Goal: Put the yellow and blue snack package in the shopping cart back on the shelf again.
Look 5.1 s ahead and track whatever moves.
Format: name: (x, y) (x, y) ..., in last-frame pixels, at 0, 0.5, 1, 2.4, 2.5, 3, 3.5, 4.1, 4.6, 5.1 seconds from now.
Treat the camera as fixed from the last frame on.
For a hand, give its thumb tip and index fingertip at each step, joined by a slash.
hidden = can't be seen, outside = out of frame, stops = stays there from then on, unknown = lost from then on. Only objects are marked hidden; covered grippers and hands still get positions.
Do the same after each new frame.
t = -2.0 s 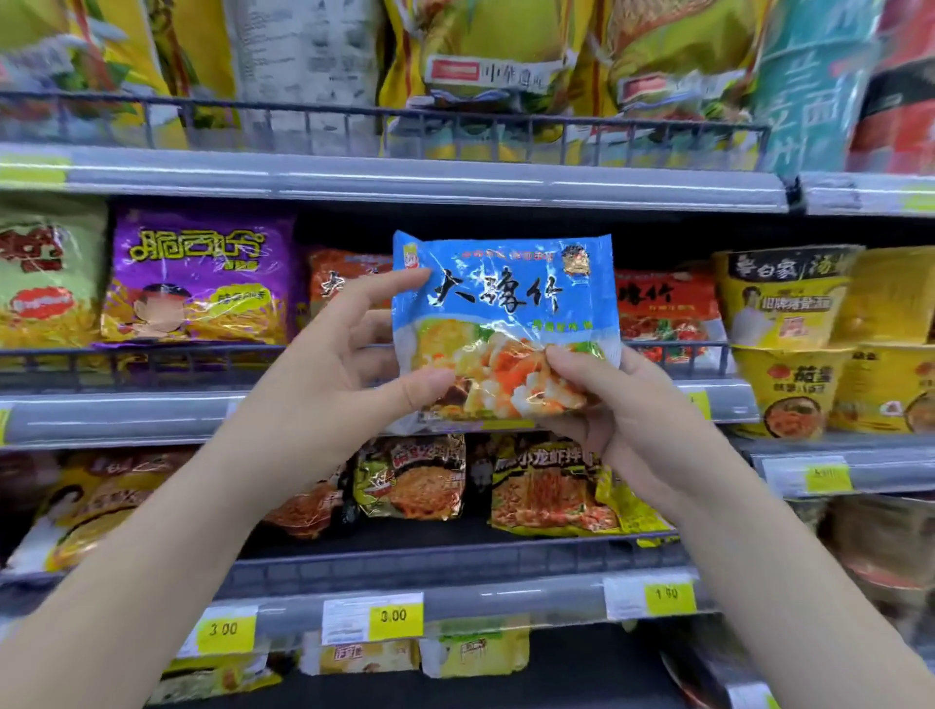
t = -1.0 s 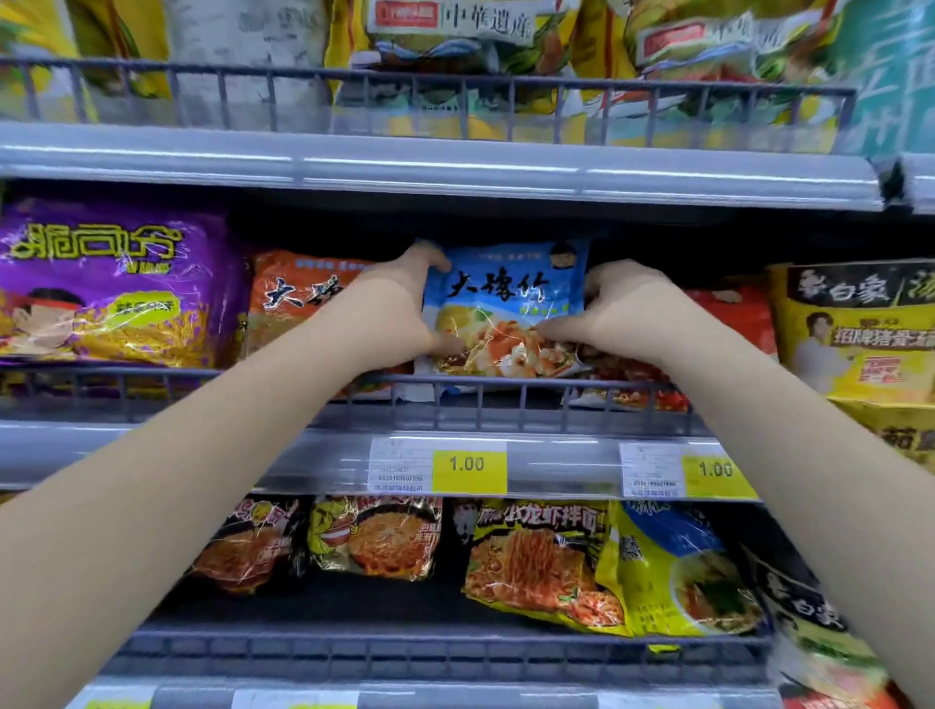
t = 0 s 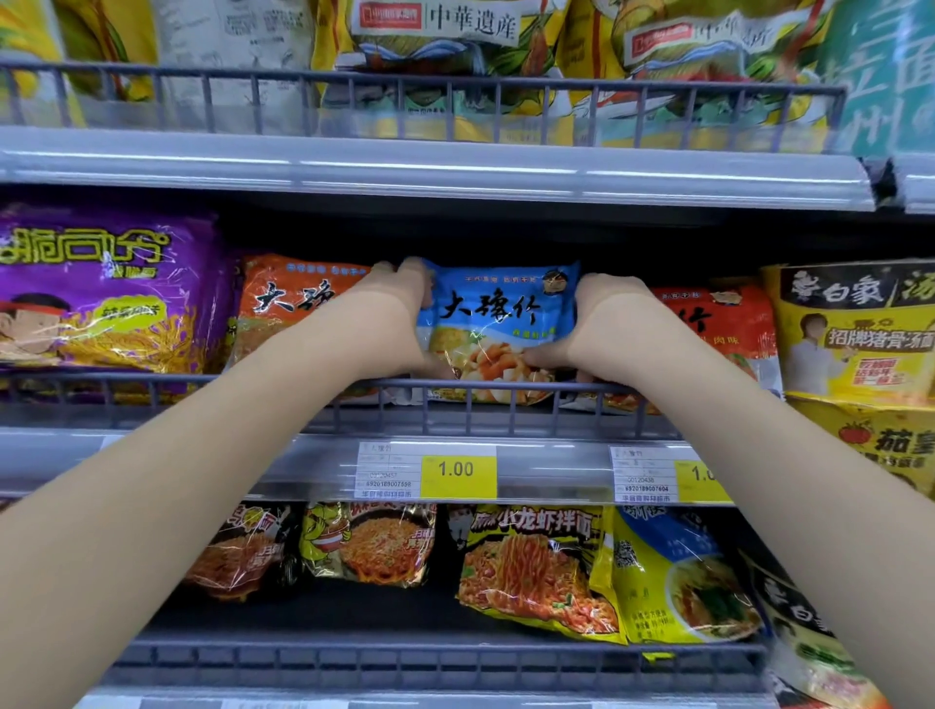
blue noodle packet: (497, 330) (489, 334) (517, 306) hidden hidden hidden hidden hidden hidden hidden
left hand: (455, 375)/(424, 290) (447, 368)/(411, 304) (331, 359)/(290, 312) unknown
right hand: (515, 357)/(572, 329) (534, 332)/(558, 289) (388, 366)/(399, 347) unknown

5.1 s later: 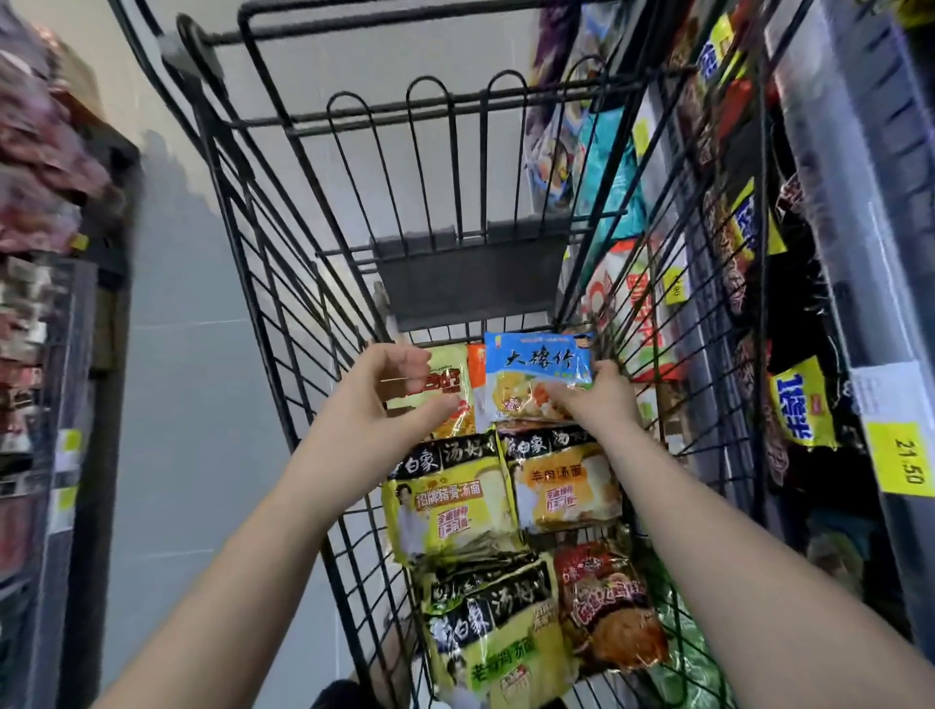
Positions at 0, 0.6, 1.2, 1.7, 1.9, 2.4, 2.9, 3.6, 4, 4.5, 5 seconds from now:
blue noodle packet: (538, 377) (538, 380) (557, 371) (626, 389) (622, 398) (616, 403) (612, 395) (636, 366) (749, 349) hidden hidden
yellow-green crispy snack packet: (435, 387) (435, 387) (435, 387) (429, 390) (430, 391) (432, 392) (432, 383) (433, 355) (414, 278) hidden hidden
left hand: (457, 398)/(429, 359) (460, 412)/(432, 370) (453, 389)/(412, 364) (434, 408)/(388, 369) (433, 408)/(387, 370) (430, 418)/(387, 369) (412, 391)/(380, 347) (396, 357)/(422, 322) (339, 292)/(362, 224) unknown
right hand: (540, 380)/(588, 372) (543, 392)/(561, 391) (585, 392)/(587, 372) (664, 431)/(655, 391) (662, 442)/(656, 398) (657, 446)/(651, 402) (656, 441)/(648, 395) (689, 430)/(676, 373) (887, 470)/(810, 355) unknown

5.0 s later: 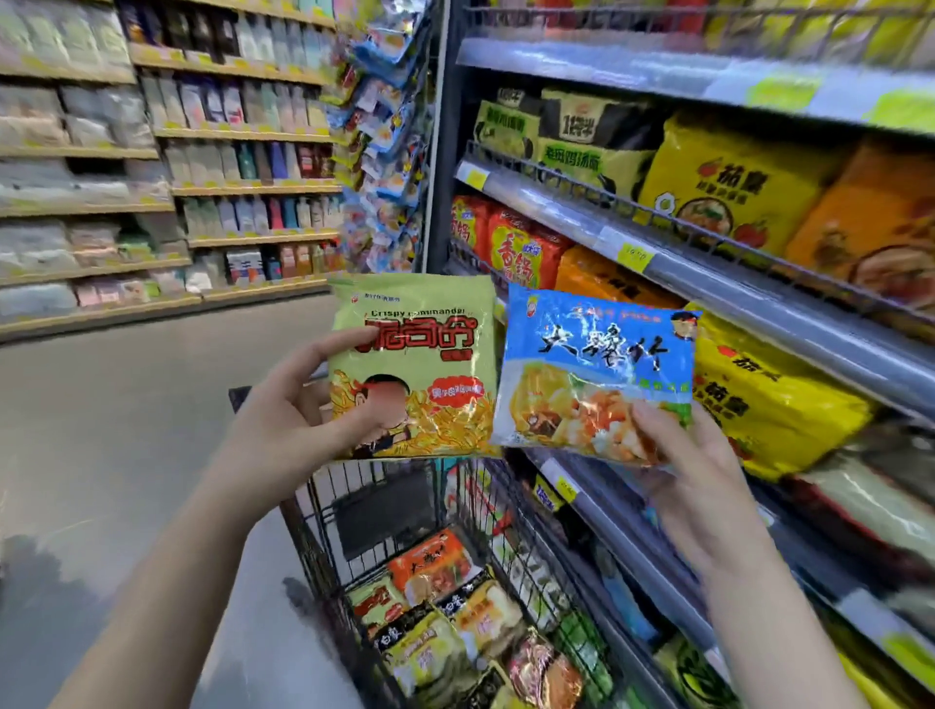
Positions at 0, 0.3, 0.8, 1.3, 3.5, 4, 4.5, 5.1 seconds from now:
blue noodle packet: (598, 376) (857, 459) hidden hidden hidden hidden hidden hidden
yellow-green crispy snack packet: (413, 365) (566, 393) hidden hidden hidden hidden hidden hidden
left hand: (384, 419)/(380, 344) (525, 445)/(527, 348) unknown
right hand: (634, 419)/(626, 381) (934, 543)/(907, 465) unknown

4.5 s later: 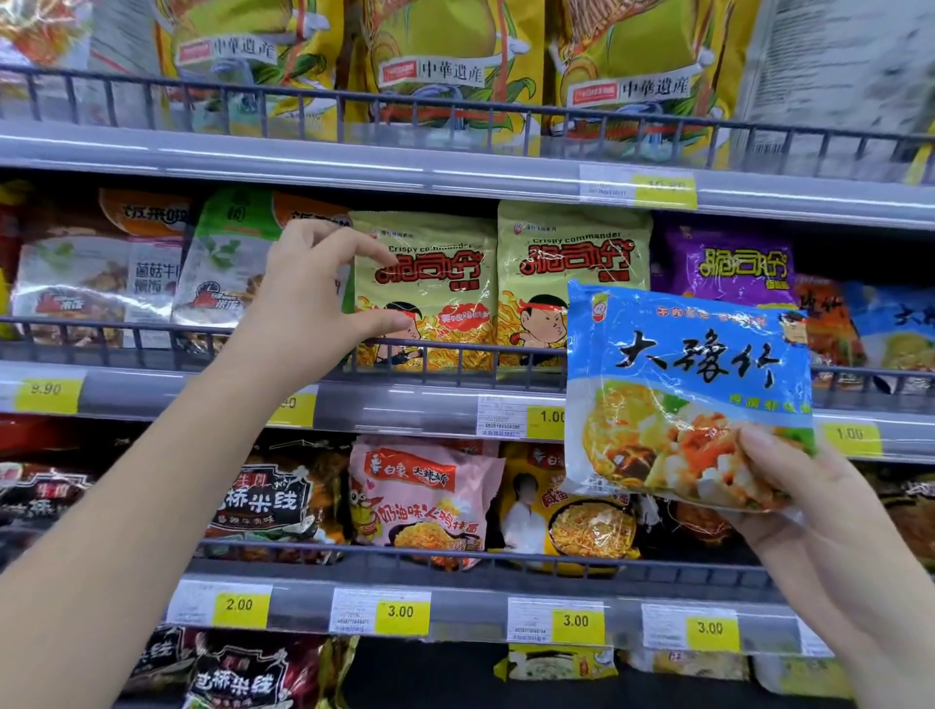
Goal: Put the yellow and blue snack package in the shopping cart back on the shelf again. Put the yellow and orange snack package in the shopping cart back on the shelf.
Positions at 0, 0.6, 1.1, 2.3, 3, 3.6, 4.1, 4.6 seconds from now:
blue noodle packet: (690, 398) (831, 388) outside outside outside outside outside hidden
left hand: (415, 323)/(398, 261) (731, 428)/(743, 345) outside outside outside outside outside unknown
right hand: (741, 442)/(716, 413) (856, 427)/(801, 392) outside outside outside outside outside unknown

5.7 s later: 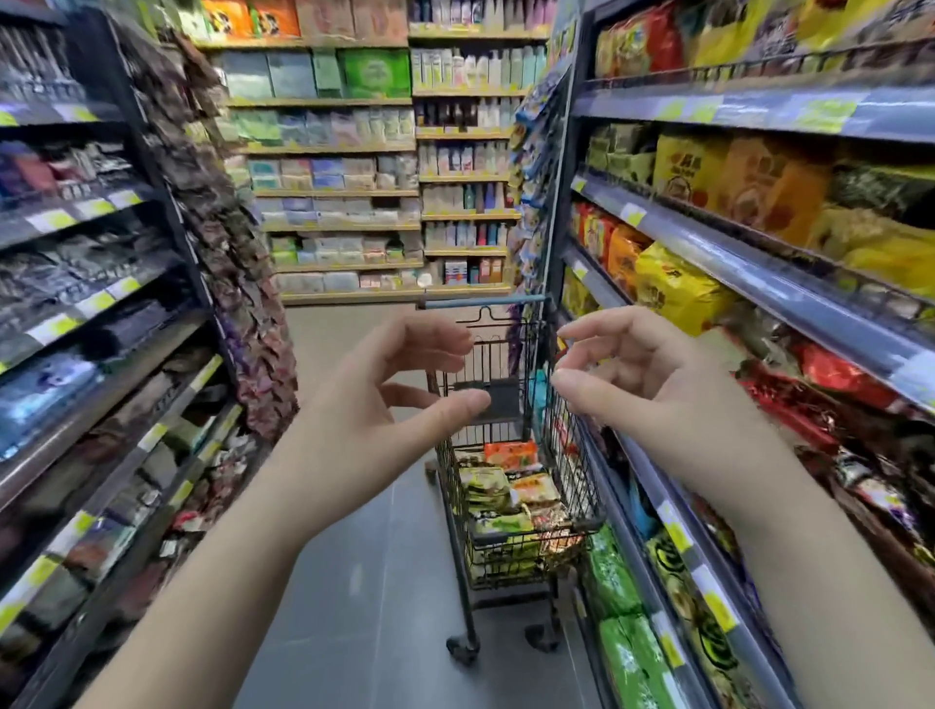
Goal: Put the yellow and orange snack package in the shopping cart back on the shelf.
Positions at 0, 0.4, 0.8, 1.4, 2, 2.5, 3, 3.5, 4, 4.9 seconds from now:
orange noodle packet: (511, 456) (511, 456) (511, 456) (511, 456) (511, 456) (511, 456) (511, 455) (512, 457) (511, 458) (525, 410)
left hand: (480, 395)/(467, 340) (468, 313)/(459, 287) (458, 272)/(456, 262) (490, 290)/(484, 286) (483, 375)/(477, 371) (487, 394)/(480, 392) (488, 394)/(482, 394) (487, 405)/(481, 399) (486, 402)/(479, 397) (477, 447)/(462, 442)
right hand: (561, 377)/(563, 339) (502, 298)/(503, 283) (486, 273)/(488, 266) (511, 293)/(510, 289) (510, 376)/(512, 374) (512, 430)/(522, 422) (511, 452)/(535, 440) (518, 455)/(536, 453) (511, 456)/(537, 457) (527, 406)/(533, 410)

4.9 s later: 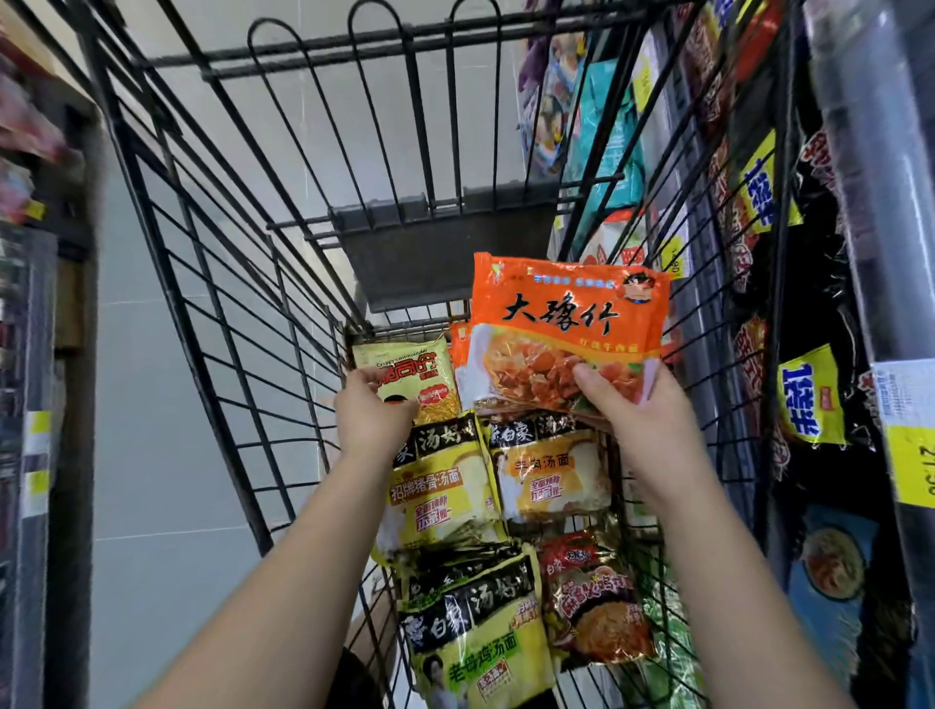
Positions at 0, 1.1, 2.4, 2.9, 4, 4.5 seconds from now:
yellow-green crispy snack packet: (408, 380) (418, 372) (407, 340) (346, 300) hidden hidden
orange noodle packet: (565, 336) (590, 374) (622, 354) outside hidden hidden
left hand: (419, 399)/(383, 373) (420, 401)/(403, 366) (393, 360)/(374, 320) (263, 344)/(272, 275) unknown
right hand: (575, 365)/(593, 351) (613, 419)/(622, 382) (657, 416)/(671, 358) unknown

